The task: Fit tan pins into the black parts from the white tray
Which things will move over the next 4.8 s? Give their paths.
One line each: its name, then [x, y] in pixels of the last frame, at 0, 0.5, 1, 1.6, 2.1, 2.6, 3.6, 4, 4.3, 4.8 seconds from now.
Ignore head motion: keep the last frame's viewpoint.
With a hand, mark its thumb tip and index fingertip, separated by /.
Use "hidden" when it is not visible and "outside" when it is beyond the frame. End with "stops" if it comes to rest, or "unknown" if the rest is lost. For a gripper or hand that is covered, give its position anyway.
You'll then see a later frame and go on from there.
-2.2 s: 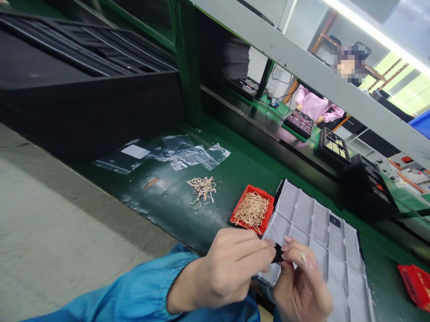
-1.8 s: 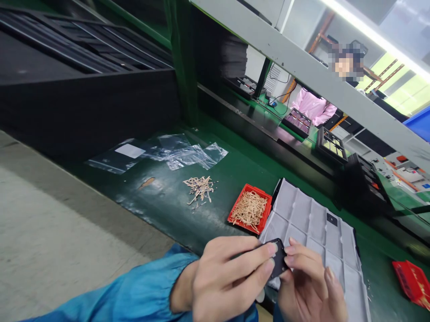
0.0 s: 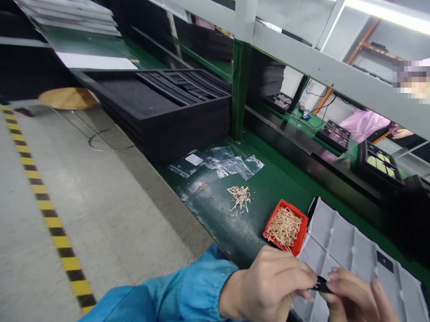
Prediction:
thin tan pin strip: hidden hidden [238, 202] [266, 238] [271, 244] [275, 243] [284, 243] [283, 244] [278, 234] [288, 235]
left hand: [306, 289]/[320, 296] [232, 203]/[233, 207] [235, 211]/[239, 214] [257, 229]/[262, 240] [271, 235]/[275, 241] [254, 199]/[258, 209] [279, 246]/[294, 238] [280, 244]/[292, 242] [273, 216]/[275, 224] [279, 226]/[289, 233]

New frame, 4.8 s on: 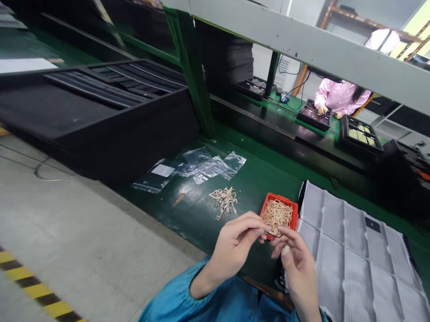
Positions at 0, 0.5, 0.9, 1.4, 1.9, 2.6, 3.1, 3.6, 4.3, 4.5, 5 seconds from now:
black flat plastic part: [372, 224] [372, 224] [375, 227] [314, 247] [297, 260] [296, 261] [294, 264] [292, 266] [295, 269] [292, 266] [288, 276]
thin tan pin strip: [274, 233] [296, 236] [311, 238] [325, 240] [313, 242] hidden hidden hidden hidden hidden hidden
left hand: [262, 227]/[273, 232] [249, 219]/[248, 200] [247, 212]/[244, 202] [314, 258]/[309, 247] [302, 260]/[303, 256] [305, 266]/[300, 263] [302, 267]/[298, 262] [303, 272]/[295, 266] [291, 267]/[291, 277] [286, 265]/[288, 274] [290, 264]/[281, 278]
right hand: [283, 245]/[280, 230] [394, 226]/[399, 222] [378, 222]/[382, 218] [316, 256]/[325, 243] [307, 260]/[313, 247] [306, 267]/[302, 270] [305, 268]/[303, 272] [301, 269]/[300, 273] [299, 277]/[303, 272] [296, 273]/[306, 260] [305, 262]/[305, 247]

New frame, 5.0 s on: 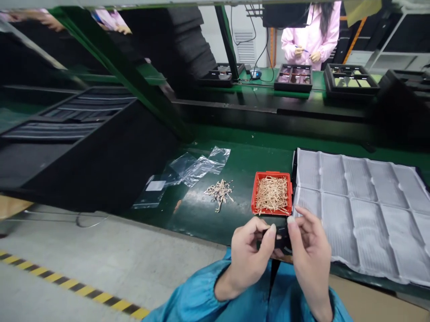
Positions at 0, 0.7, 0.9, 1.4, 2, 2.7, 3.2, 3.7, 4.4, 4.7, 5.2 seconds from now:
black flat plastic part: [281, 238] [287, 243] [294, 254] [295, 260] [294, 257] [301, 259] [303, 261] [311, 269] [305, 261] [305, 263] [305, 274]
left hand: [274, 227]/[270, 242] [278, 236]/[282, 241] [281, 254]/[292, 254] [274, 264]/[285, 266] [272, 259]/[288, 263] [269, 258]/[291, 263] [273, 264]/[292, 267] [276, 269]/[298, 273] [277, 266]/[297, 270] [278, 268]/[295, 271] [278, 278]/[295, 281]
right hand: [291, 221]/[295, 208] [300, 240]/[302, 218] [307, 250]/[305, 239] [307, 262]/[352, 268] [307, 269]/[307, 274] [311, 258]/[389, 270] [328, 272]/[394, 309] [327, 268]/[428, 311] [326, 270]/[319, 280] [323, 269]/[314, 273] [329, 270]/[384, 311]

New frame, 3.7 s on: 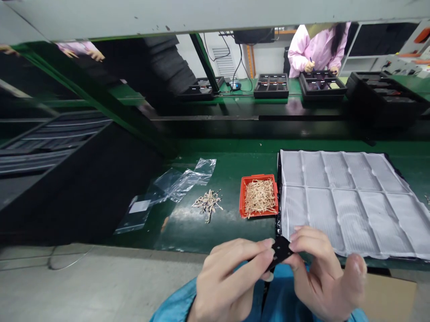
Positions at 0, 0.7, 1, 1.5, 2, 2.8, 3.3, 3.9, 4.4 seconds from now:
black flat plastic part: [280, 250] [279, 246] [277, 247] [274, 254] [277, 260] [305, 132] hidden hidden hidden
left hand: [255, 258]/[272, 257] [256, 256]/[272, 254] [255, 256]/[269, 256] [253, 263]/[267, 263] [258, 263]/[273, 265] [218, 234]/[225, 229] [281, 247]/[277, 222] [280, 247]/[276, 222] [275, 248]/[278, 233]
right hand: [297, 248]/[344, 253] [299, 251]/[287, 258] [295, 250]/[283, 252] [299, 249]/[318, 262] [301, 249]/[327, 258] [306, 121]/[311, 116] [298, 239]/[296, 225] [299, 244]/[296, 249] [299, 242]/[299, 248]

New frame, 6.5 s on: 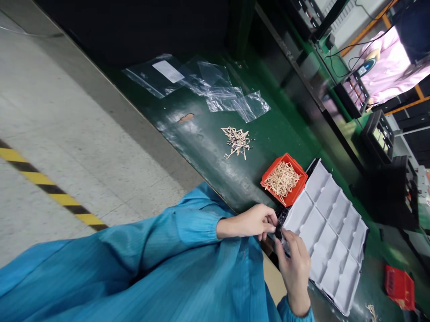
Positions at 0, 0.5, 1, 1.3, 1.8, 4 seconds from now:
empty white compartment tray: [327, 233] [326, 234] [326, 235] [330, 235] [334, 233] [383, 248]
left hand: [280, 229]/[276, 230] [279, 234]/[277, 230] [279, 232]/[274, 229] [277, 230]/[273, 229] [279, 232]/[282, 225] [273, 235]/[272, 242]
right hand: [279, 241]/[281, 232] [278, 240]/[282, 234] [283, 242]/[282, 235] [297, 245]/[296, 240] [306, 249]/[307, 246] [367, 189]/[377, 189]

